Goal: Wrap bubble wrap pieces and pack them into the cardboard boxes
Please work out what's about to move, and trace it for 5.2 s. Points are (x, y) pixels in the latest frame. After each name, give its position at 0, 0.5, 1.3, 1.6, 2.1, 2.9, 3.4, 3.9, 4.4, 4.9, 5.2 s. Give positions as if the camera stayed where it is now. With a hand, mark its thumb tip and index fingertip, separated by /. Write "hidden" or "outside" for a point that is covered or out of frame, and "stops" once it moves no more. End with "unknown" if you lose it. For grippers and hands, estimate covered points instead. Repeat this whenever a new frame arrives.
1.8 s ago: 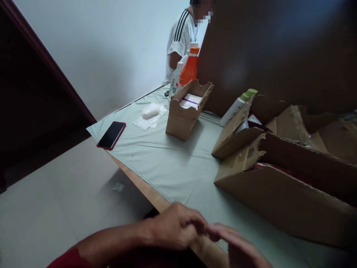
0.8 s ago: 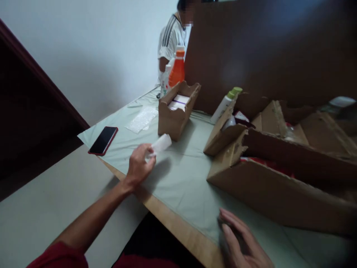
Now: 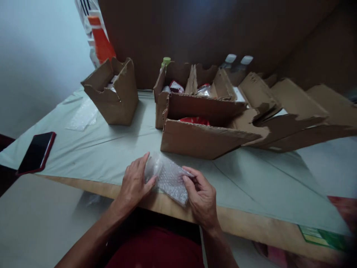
curled bubble wrap strip: (167, 177) (186, 173) (183, 172) (179, 179) (174, 180) (176, 186) (142, 178) (140, 165) (138, 163) (141, 173) (141, 179)
left hand: (149, 173)/(148, 155) (157, 167)/(160, 156) (157, 172)/(159, 158) (141, 173)/(144, 161) (152, 175)/(157, 168) (141, 172)/(142, 170) (128, 170)/(137, 154) (131, 184)/(137, 179) (130, 173)/(129, 158) (132, 182)/(134, 171) (132, 191)/(137, 177)
right hand: (185, 176)/(181, 169) (204, 179)/(202, 171) (202, 177)/(202, 168) (213, 177)/(216, 166) (169, 183)/(165, 171) (202, 187)/(201, 179) (150, 204)/(144, 197) (171, 192)/(166, 181) (153, 180)/(145, 176) (154, 188)/(149, 181) (151, 186)/(145, 184)

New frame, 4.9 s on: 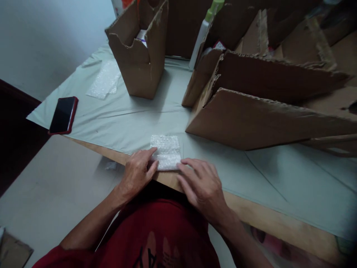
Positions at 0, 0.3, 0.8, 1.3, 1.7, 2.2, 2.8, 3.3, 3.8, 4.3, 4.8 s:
curled bubble wrap strip: (166, 153) (166, 158) (167, 156) (173, 178) (203, 182) outside (340, 105) (315, 112) (289, 131) (313, 134) (237, 135)
cardboard box of red snack bags: (268, 106) (268, 106) (268, 106) (268, 106) (268, 106) (268, 106) (268, 106) (268, 106) (263, 122) (290, 123) (207, 129)
left hand: (155, 160)/(157, 149) (156, 168)/(163, 156) (151, 168)/(151, 160) (173, 173)/(167, 175) (202, 179)/(191, 180) (231, 116)/(253, 102) (232, 117)/(250, 113) (219, 126)/(223, 76) (218, 148)/(204, 122) (214, 154)/(196, 118) (171, 137)/(161, 113)
right hand: (179, 170)/(175, 162) (175, 167)/(168, 164) (178, 160)/(172, 155) (202, 191)/(200, 169) (220, 187)/(216, 177) outside (272, 115)/(272, 121) outside (275, 162)/(274, 157) (286, 163)/(286, 157) (240, 171)/(243, 159)

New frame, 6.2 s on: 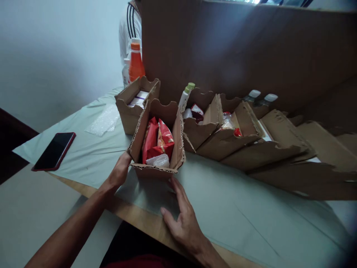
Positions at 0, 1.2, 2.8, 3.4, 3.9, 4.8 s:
cardboard box of red snack bags: (158, 144) (164, 113) stops
cardboard box of white and purple packs: (135, 104) (135, 104) (139, 159) (205, 157) (226, 158) (216, 164)
right hand: (166, 208)/(173, 179) (172, 189)/(167, 178) (160, 211)/(176, 176) (211, 181)/(214, 173) (218, 184)/(221, 181) (223, 196)/(222, 190)

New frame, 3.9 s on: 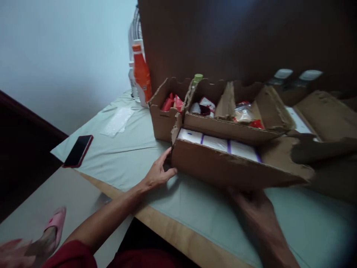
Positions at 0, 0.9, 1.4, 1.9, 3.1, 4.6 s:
cardboard box of white and purple packs: (231, 155) (219, 157) stops
flat bubble wrap sheet: (117, 121) (114, 121) (147, 172) (182, 200) (179, 204) (185, 237)
left hand: (174, 168)/(173, 148) (106, 131)/(109, 131) (163, 189)/(158, 197) (169, 165)/(167, 148) (168, 201)/(175, 198) (165, 204)/(179, 196)
right hand: (231, 186)/(236, 182) (239, 199)/(238, 193) (231, 222)/(235, 206) (234, 201)/(234, 188) (187, 217)/(181, 207) outside/(193, 267)

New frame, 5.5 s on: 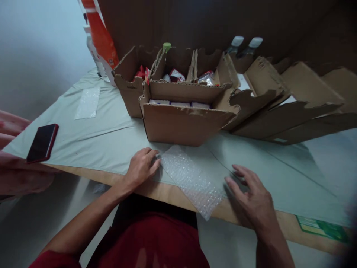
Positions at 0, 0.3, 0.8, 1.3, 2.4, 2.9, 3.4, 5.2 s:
cardboard box of white and purple packs: (185, 115) (185, 115) (185, 115) (185, 115) (185, 115) (185, 115) (187, 119) (96, 84)
flat bubble wrap sheet: (191, 179) (195, 185) (189, 188) (195, 182) (187, 102) (189, 101) (184, 107) (100, 78)
left hand: (158, 161)/(159, 157) (163, 165)/(165, 166) (155, 177)/(164, 168) (150, 173)/(166, 171) (157, 90)/(152, 101) (163, 94)/(162, 100) (162, 132)/(152, 113) (121, 120)/(101, 100)
right hand: (226, 177)/(228, 166) (215, 198)/(215, 197) (217, 197)/(216, 183) unknown

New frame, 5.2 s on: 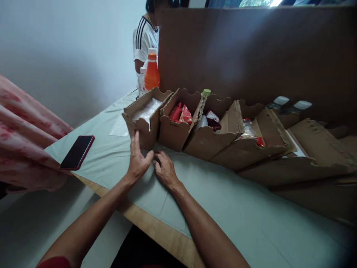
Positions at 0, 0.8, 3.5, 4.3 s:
cardboard box of white and purple packs: (146, 118) (155, 118) stops
flat bubble wrap sheet: (147, 111) (159, 107) hidden hidden
rolled bubble wrap piece: hidden hidden outside (226, 243)
left hand: (153, 149)/(141, 128) (157, 185)/(152, 167) outside (219, 239)/(218, 223)
right hand: (155, 161)/(150, 156) (165, 197)/(165, 191) unknown

